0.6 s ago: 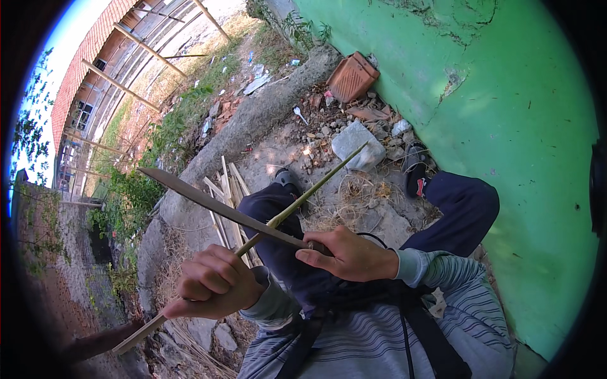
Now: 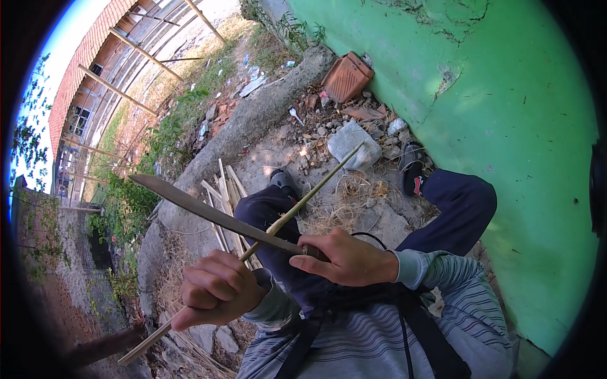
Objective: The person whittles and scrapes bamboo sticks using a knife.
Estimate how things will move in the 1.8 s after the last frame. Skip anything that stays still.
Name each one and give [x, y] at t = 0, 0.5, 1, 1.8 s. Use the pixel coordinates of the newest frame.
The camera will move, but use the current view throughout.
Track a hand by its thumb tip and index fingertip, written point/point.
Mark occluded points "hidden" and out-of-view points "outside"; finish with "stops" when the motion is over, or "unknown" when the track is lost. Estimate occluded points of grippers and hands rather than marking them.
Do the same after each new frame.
long-bladed knife: [230, 223] [241, 208] [287, 171] [323, 151]
left hand: [166, 324]/[210, 303] [167, 326]/[210, 303] [165, 318]/[207, 297] [159, 313]/[203, 294]
right hand: [295, 258]/[312, 257] [302, 247]/[313, 241] [323, 206]/[334, 206] [355, 189]/[361, 187]

